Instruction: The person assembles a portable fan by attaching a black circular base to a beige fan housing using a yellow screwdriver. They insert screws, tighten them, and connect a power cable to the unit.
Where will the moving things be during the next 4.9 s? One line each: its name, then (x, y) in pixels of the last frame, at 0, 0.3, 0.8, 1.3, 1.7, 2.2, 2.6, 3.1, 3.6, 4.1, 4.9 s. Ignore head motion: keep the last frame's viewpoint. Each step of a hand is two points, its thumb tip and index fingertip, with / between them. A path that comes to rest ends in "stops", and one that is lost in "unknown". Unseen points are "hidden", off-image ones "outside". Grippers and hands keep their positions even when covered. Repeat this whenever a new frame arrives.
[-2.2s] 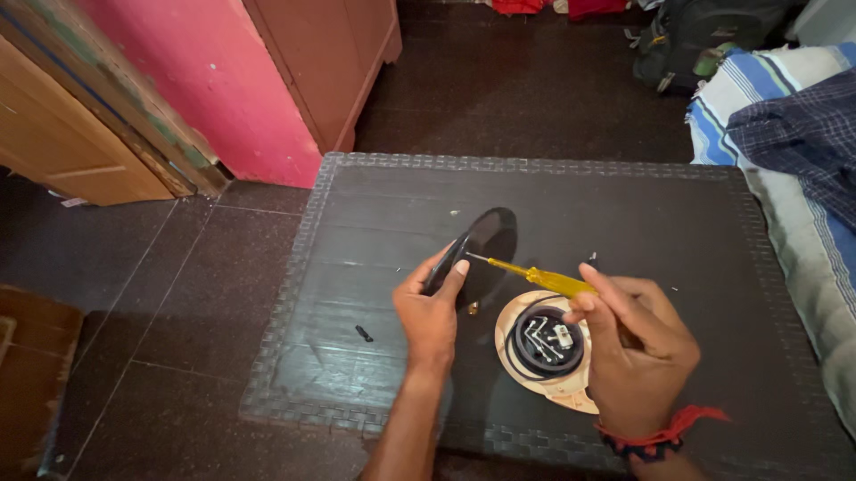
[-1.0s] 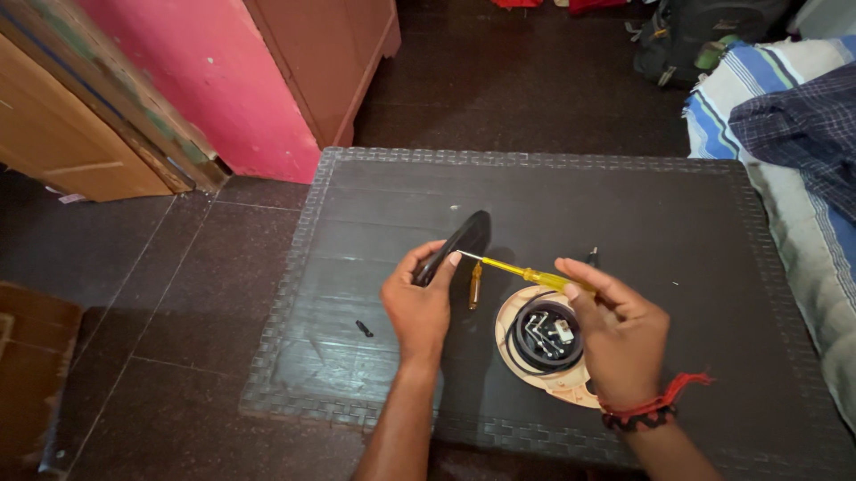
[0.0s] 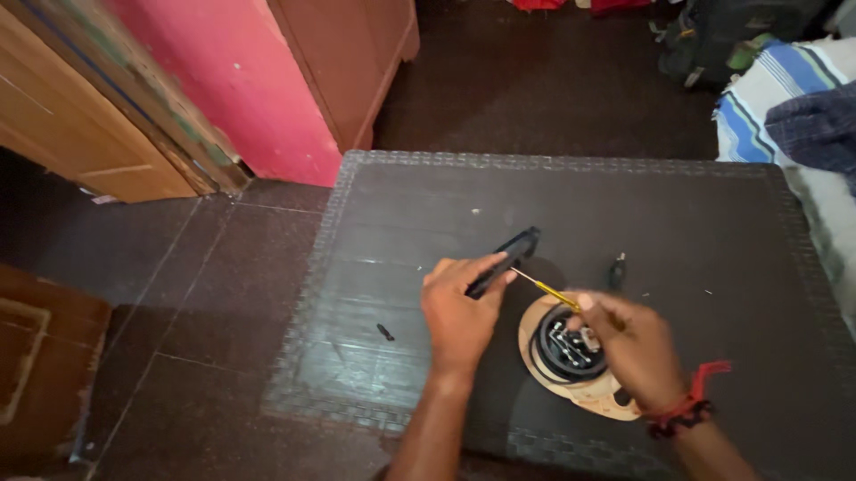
black round plastic cover with handle: (506, 261) (509, 251) (502, 246) (500, 245) (489, 246) (541, 266) (585, 249) (583, 247) (583, 242) stops
large yellow screwdriver: (564, 299) (577, 298) (565, 303) (568, 307) (577, 295) (613, 277) (640, 285) (634, 283) stops
left hand: (513, 273)/(502, 253) (521, 277)/(509, 254) (517, 272)/(502, 269) (517, 270)/(502, 267) (512, 270)/(499, 258) (552, 306)/(569, 303) (543, 314)/(529, 238) (571, 300)/(557, 269) (572, 297)/(556, 270) (570, 296)/(553, 266) (573, 296)/(560, 273)
right hand: (580, 303)/(566, 295) (579, 314)/(577, 298) (579, 307)/(562, 308) (565, 323)/(566, 309) (588, 305)/(585, 304) (590, 293)/(590, 315) (604, 296)/(605, 303) (591, 302)/(597, 316) (589, 302)/(591, 318) (587, 300)/(606, 319) (590, 300)/(598, 315)

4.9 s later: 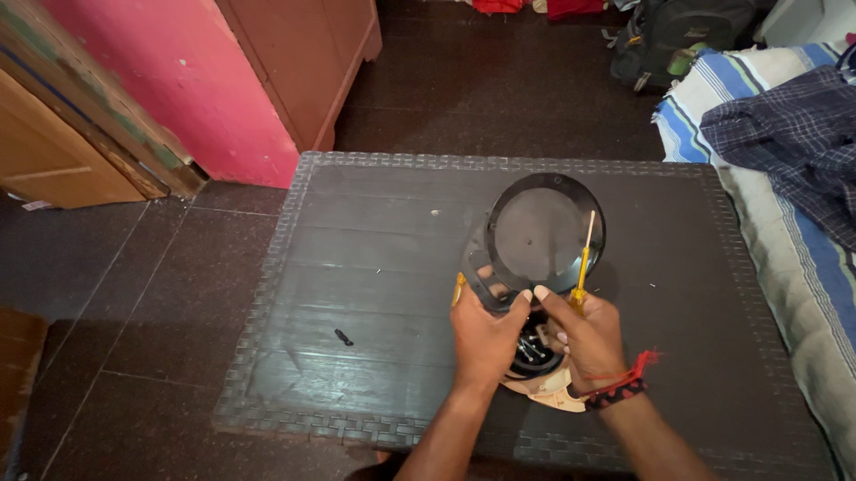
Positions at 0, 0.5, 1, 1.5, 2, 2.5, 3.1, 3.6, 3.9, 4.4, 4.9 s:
black round plastic cover with handle: (540, 235) (548, 235) (555, 237) (531, 245) (539, 292) (548, 290) (536, 290) (539, 310) (542, 309) (548, 290) (562, 328)
large yellow screwdriver: (583, 274) (585, 275) (589, 276) (647, 273) (595, 290) (584, 291) (582, 292) (592, 291) (600, 299) (602, 314) (603, 280)
left hand: (526, 292)/(513, 269) (529, 293)/(510, 264) (534, 297)/(512, 272) (516, 293)/(505, 280) (505, 292)/(513, 290) (517, 291)/(528, 300) (513, 287)/(518, 311) (503, 279)/(510, 302) (509, 279)/(515, 307) (505, 289)/(522, 313) (513, 287)/(541, 292)
right hand: (544, 295)/(552, 309) (546, 291)/(543, 312) (549, 291)/(552, 312) (627, 273)/(614, 277) (564, 289)/(551, 292) (548, 302)/(540, 302) (544, 298)/(535, 295) (612, 274)/(571, 263) (615, 276)/(571, 263) (608, 285)/(582, 260) (590, 287)/(569, 298)

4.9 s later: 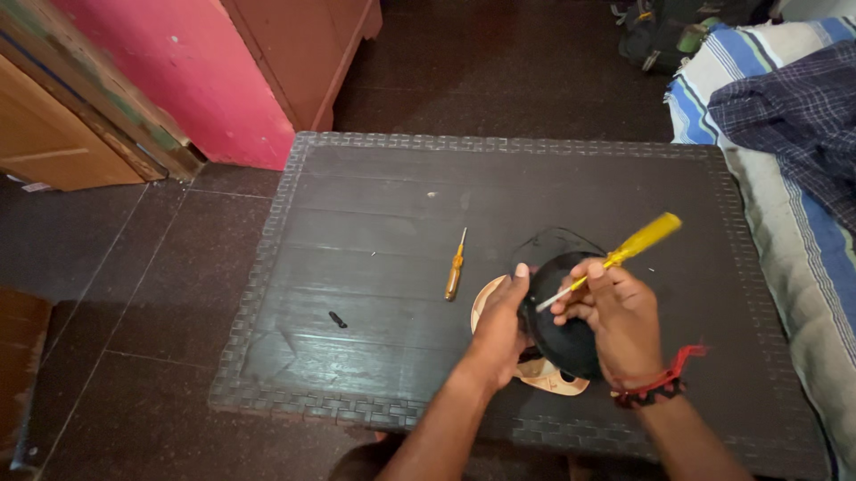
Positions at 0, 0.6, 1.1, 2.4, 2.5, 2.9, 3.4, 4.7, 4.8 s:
black round plastic cover with handle: (567, 310) (531, 340) (500, 388) (498, 328) (497, 327) (496, 327) (498, 326) (500, 329) (484, 331)
large yellow screwdriver: (611, 261) (663, 264) (627, 280) (492, 296) (489, 294) (481, 293) (481, 294) (508, 267) (541, 254)
left hand: (517, 268)/(546, 272) (485, 274)/(485, 294) (477, 320)/(489, 346) (436, 304)/(469, 308) (434, 306)/(465, 310) (434, 302)/(467, 308) (436, 302)/(467, 308) (444, 295)/(449, 335) (421, 282)/(429, 308)
right hand: (597, 268)/(575, 279) (618, 291)/(613, 285) (589, 306)/(585, 303) (471, 324)/(473, 317) (471, 320)/(473, 314) (468, 319)/(470, 313) (468, 321)/(472, 316) (502, 293)/(504, 288) (531, 285)/(535, 278)

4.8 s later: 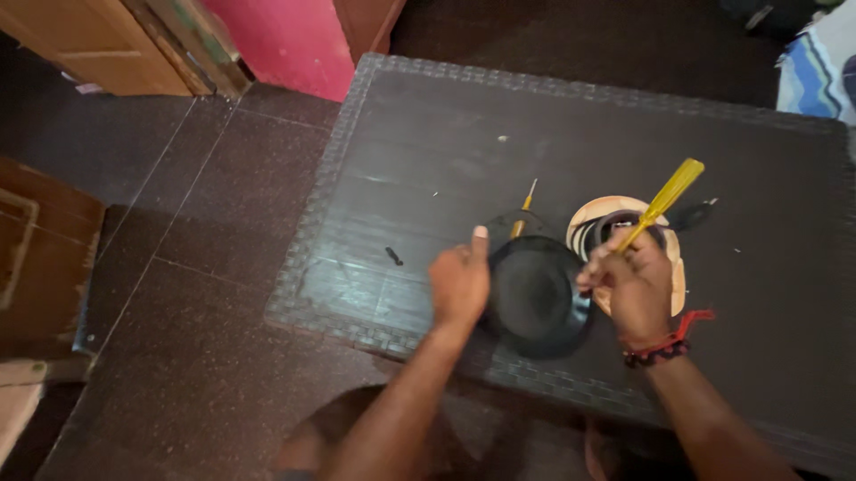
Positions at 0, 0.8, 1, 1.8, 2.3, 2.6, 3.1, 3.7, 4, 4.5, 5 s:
black round plastic cover with handle: (538, 291) (668, 270) (705, 283) (739, 289) (657, 228) (598, 195) (582, 200) (589, 240) (568, 252) (579, 249) (581, 286)
large yellow screwdriver: (647, 218) (699, 189) (730, 198) (774, 206) (853, 278) outside (827, 280) (795, 303) stops
left hand: (479, 231)/(480, 259) (589, 249)/(622, 246) (618, 253)/(649, 257) (648, 254)/(671, 265) (572, 211)/(608, 203) (520, 198)/(555, 186) (510, 192)/(525, 185) (609, 290)/(631, 249) (607, 327)/(622, 291) (597, 328)/(624, 306) (562, 271)/(549, 244)
right hand: (601, 250)/(607, 244) (645, 295)/(663, 275) (681, 300)/(700, 287) (718, 300)/(738, 306) (753, 290)/(778, 314) (797, 276)/(789, 305) (779, 279)/(806, 266) (617, 289)/(621, 256) (631, 273)/(634, 255) (622, 247)/(631, 230) (613, 281)/(628, 267)

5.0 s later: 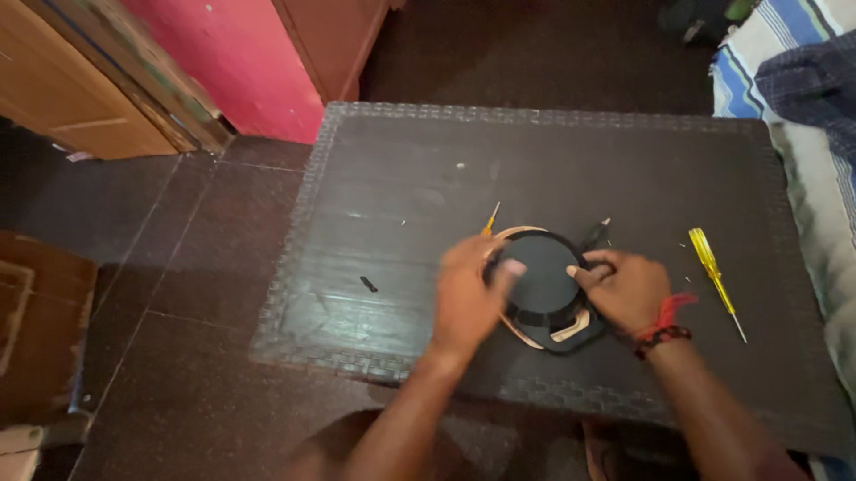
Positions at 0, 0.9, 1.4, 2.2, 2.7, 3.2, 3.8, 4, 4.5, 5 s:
black round plastic cover with handle: (540, 281) (535, 259) (533, 265) (529, 269) (531, 265) (531, 265) (532, 266) (533, 266) (531, 265) (532, 257)
beige housing with coiled black cord: (546, 313) (536, 301) (538, 310) (535, 310) (536, 307) (528, 315) (520, 320) (513, 317) (505, 306) (514, 292)
small orange screwdriver: (488, 227) (488, 227) (488, 227) (488, 227) (490, 218) (484, 218) (473, 214) stops
left hand: (517, 267)/(503, 244) (494, 263)/(483, 259) (497, 264)/(477, 256) (494, 267)/(476, 254) (508, 276)/(479, 239) (508, 259)/(482, 222) (500, 303)/(484, 321) (498, 304)/(485, 320) (492, 300)/(485, 316) (497, 293)/(477, 301)
right hand: (571, 273)/(585, 259) (555, 251)/(576, 228) (555, 258)/(577, 239) (551, 268)/(579, 246) (553, 277)/(586, 261) (644, 284)/(648, 269) (666, 283)/(661, 282) (600, 306)/(594, 296) (525, 318)/(526, 317) (527, 315)/(530, 317)

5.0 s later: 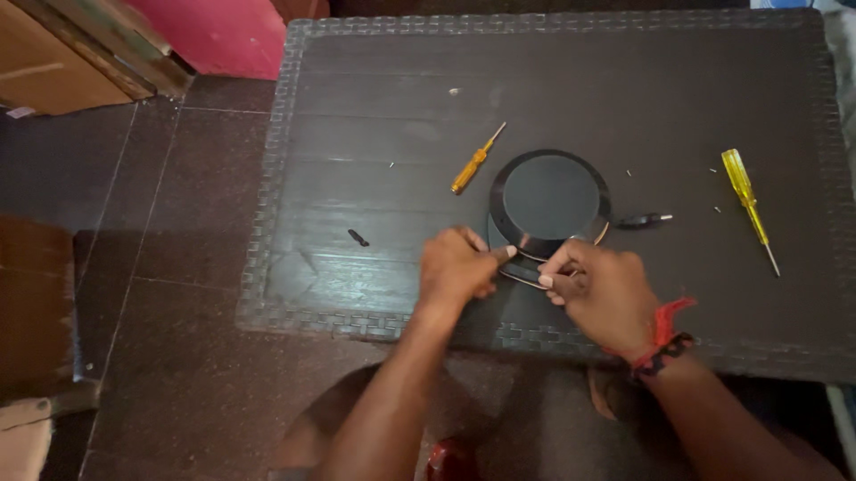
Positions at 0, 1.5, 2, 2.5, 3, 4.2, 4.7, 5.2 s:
left hand: (510, 251)/(486, 260) (524, 225)/(496, 176) (525, 225)/(496, 177) (529, 214)/(500, 163) (536, 217)/(506, 166) (515, 246)/(503, 258) (508, 245)/(505, 245) (507, 244)/(508, 249)
right hand: (545, 277)/(548, 278) (629, 200)/(621, 198) (633, 200)/(624, 197) (673, 194)/(666, 187) (645, 199)/(634, 199) (568, 221)/(572, 213) (568, 216)/(574, 207) (575, 210)/(581, 205)

